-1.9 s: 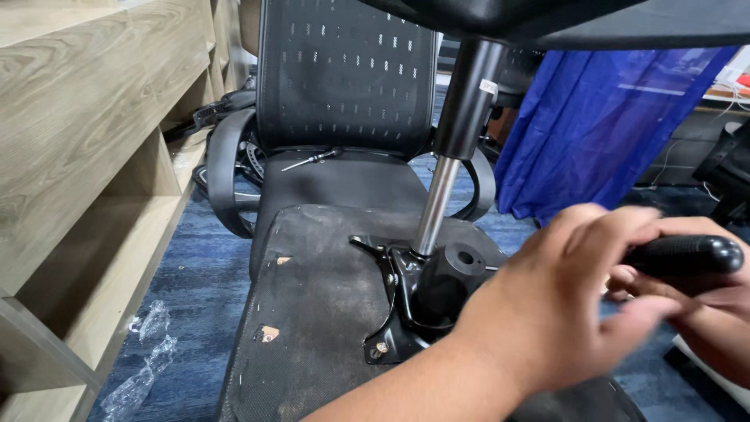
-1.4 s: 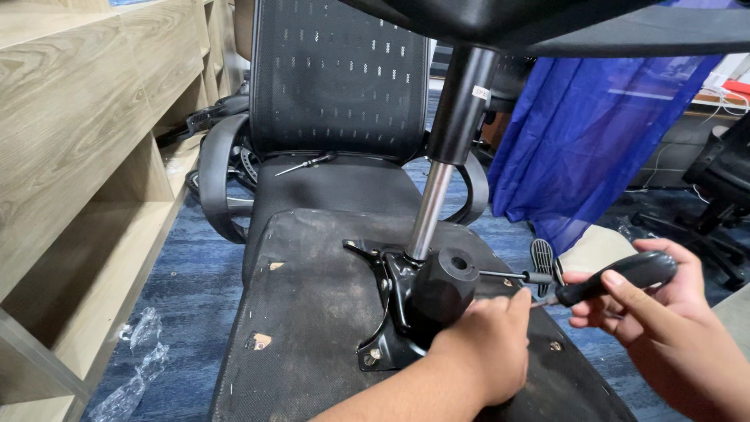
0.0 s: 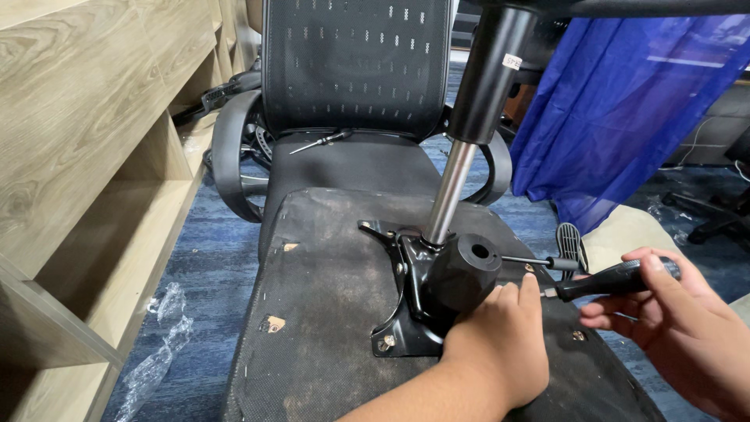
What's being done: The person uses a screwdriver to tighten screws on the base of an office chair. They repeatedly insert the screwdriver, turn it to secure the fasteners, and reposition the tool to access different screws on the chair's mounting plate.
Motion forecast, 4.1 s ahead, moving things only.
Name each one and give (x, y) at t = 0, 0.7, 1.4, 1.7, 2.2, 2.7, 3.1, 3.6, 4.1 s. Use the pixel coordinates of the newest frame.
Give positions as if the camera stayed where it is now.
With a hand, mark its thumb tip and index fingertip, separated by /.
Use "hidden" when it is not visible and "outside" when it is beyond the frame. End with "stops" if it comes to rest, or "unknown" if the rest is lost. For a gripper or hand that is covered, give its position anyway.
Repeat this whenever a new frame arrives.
large black-handled screwdriver: (588, 286) (588, 298) (590, 304) (593, 301) (596, 309) (594, 302) (591, 307) (588, 306) (584, 297)
left hand: (523, 337)/(518, 283) (526, 350)/(522, 307) (532, 371)/(520, 291) (535, 368)/(519, 306) (536, 377)/(518, 320) (533, 372)/(516, 321) (532, 371)/(519, 309) (533, 368)/(513, 326) (537, 366)/(517, 318)
right hand: (654, 262)/(628, 262) (640, 282)/(626, 273) (657, 297)/(651, 280) (653, 301)/(655, 275) (658, 303)/(655, 285) (659, 310)/(659, 275) (657, 292)/(640, 292) (651, 303)/(651, 278) (642, 291)/(641, 277)

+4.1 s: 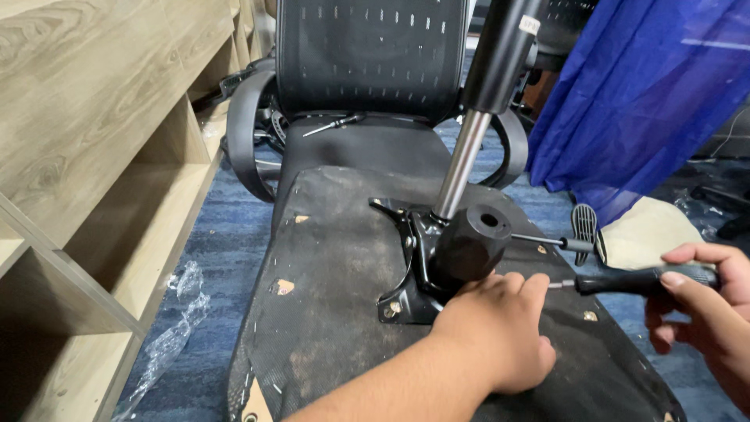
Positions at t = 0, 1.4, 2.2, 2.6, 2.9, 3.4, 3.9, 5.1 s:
left hand: (548, 347)/(530, 300) (552, 337)/(538, 273) (584, 352)/(571, 261) outside/(660, 376) outside/(665, 376) (659, 417)/(664, 372) (581, 331)/(562, 247) (551, 345)/(544, 292)
right hand: (671, 281)/(671, 266) (666, 259)/(654, 252) (682, 273)/(678, 248) (672, 273)/(654, 251) (671, 272)/(657, 253) (667, 263)/(656, 254) (668, 263)/(649, 266) (694, 288)/(684, 264)

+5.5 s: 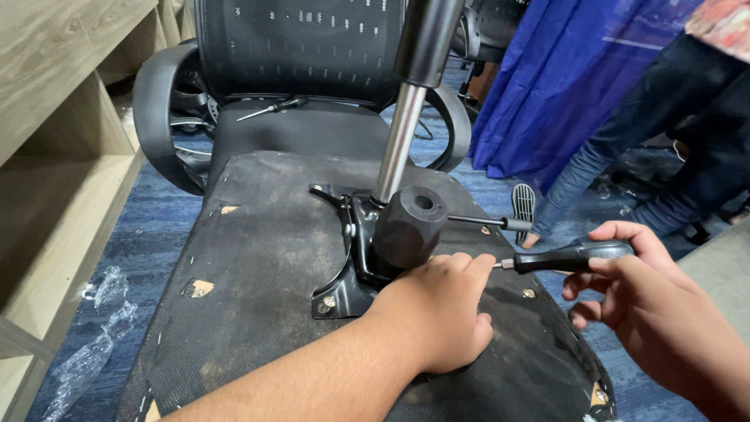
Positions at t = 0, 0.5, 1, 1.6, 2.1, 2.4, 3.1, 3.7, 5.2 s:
left hand: (489, 323)/(485, 267) (485, 327)/(479, 282) stops
right hand: (611, 259)/(598, 244) (608, 251)/(590, 249) (600, 253)/(582, 249) (602, 261)/(594, 244) (614, 269)/(600, 248) (604, 257)/(588, 251) (603, 252)/(586, 246) (605, 271)/(597, 244) (611, 256)/(594, 246)

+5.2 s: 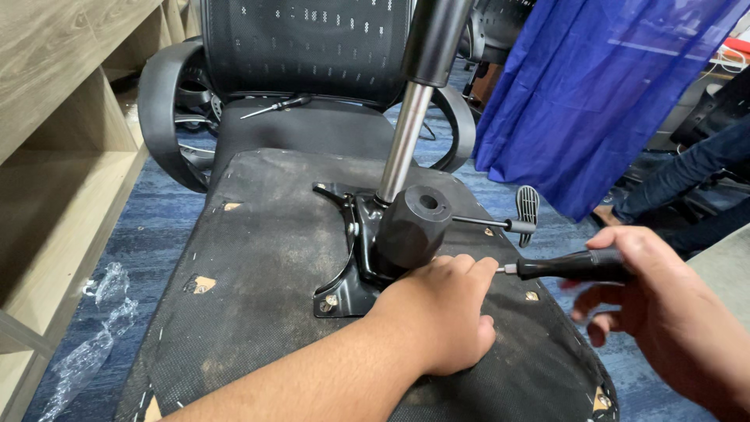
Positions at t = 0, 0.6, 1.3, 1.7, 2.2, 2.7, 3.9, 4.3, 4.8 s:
right hand: (617, 258)/(599, 247) (606, 259)/(591, 247) (609, 255)/(594, 249) (607, 266)/(596, 239) (606, 256)/(589, 252) (599, 254)/(584, 249) (604, 257)/(594, 252) (607, 254)/(590, 251) (605, 259)/(587, 254)

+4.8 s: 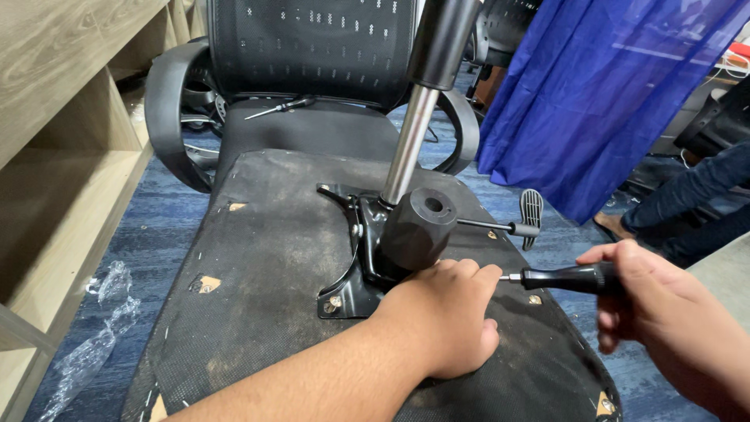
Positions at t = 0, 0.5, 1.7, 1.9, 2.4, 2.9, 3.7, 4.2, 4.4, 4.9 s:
right hand: (614, 265)/(596, 260) (612, 254)/(592, 261) (622, 267)/(601, 264) (613, 267)/(594, 262) (621, 255)/(596, 262) (611, 263)/(593, 265) (629, 274)/(608, 262) (615, 274)/(600, 261) (610, 265)/(597, 264) (612, 259)/(595, 257)

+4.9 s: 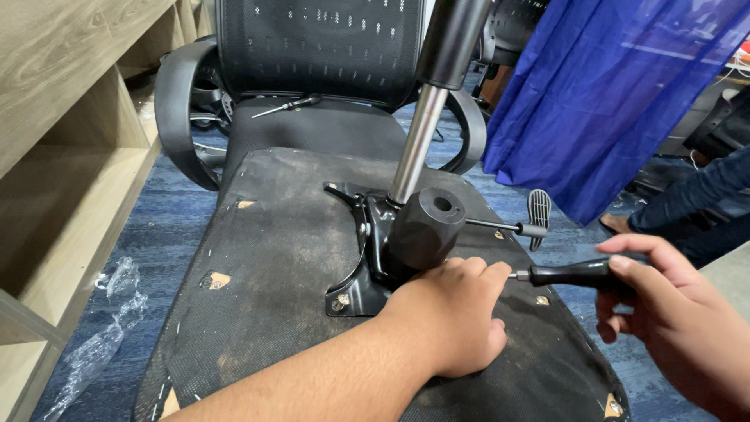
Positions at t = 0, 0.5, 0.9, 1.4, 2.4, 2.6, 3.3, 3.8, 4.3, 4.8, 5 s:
right hand: (617, 259)/(600, 258) (619, 270)/(608, 260) (614, 267)/(597, 265) (617, 266)/(601, 268) (620, 281)/(610, 257) (625, 278)/(612, 257) (619, 258)/(602, 263) (615, 260)/(597, 259) (617, 257)/(596, 262) (608, 265)/(600, 260) (622, 279)/(607, 262)

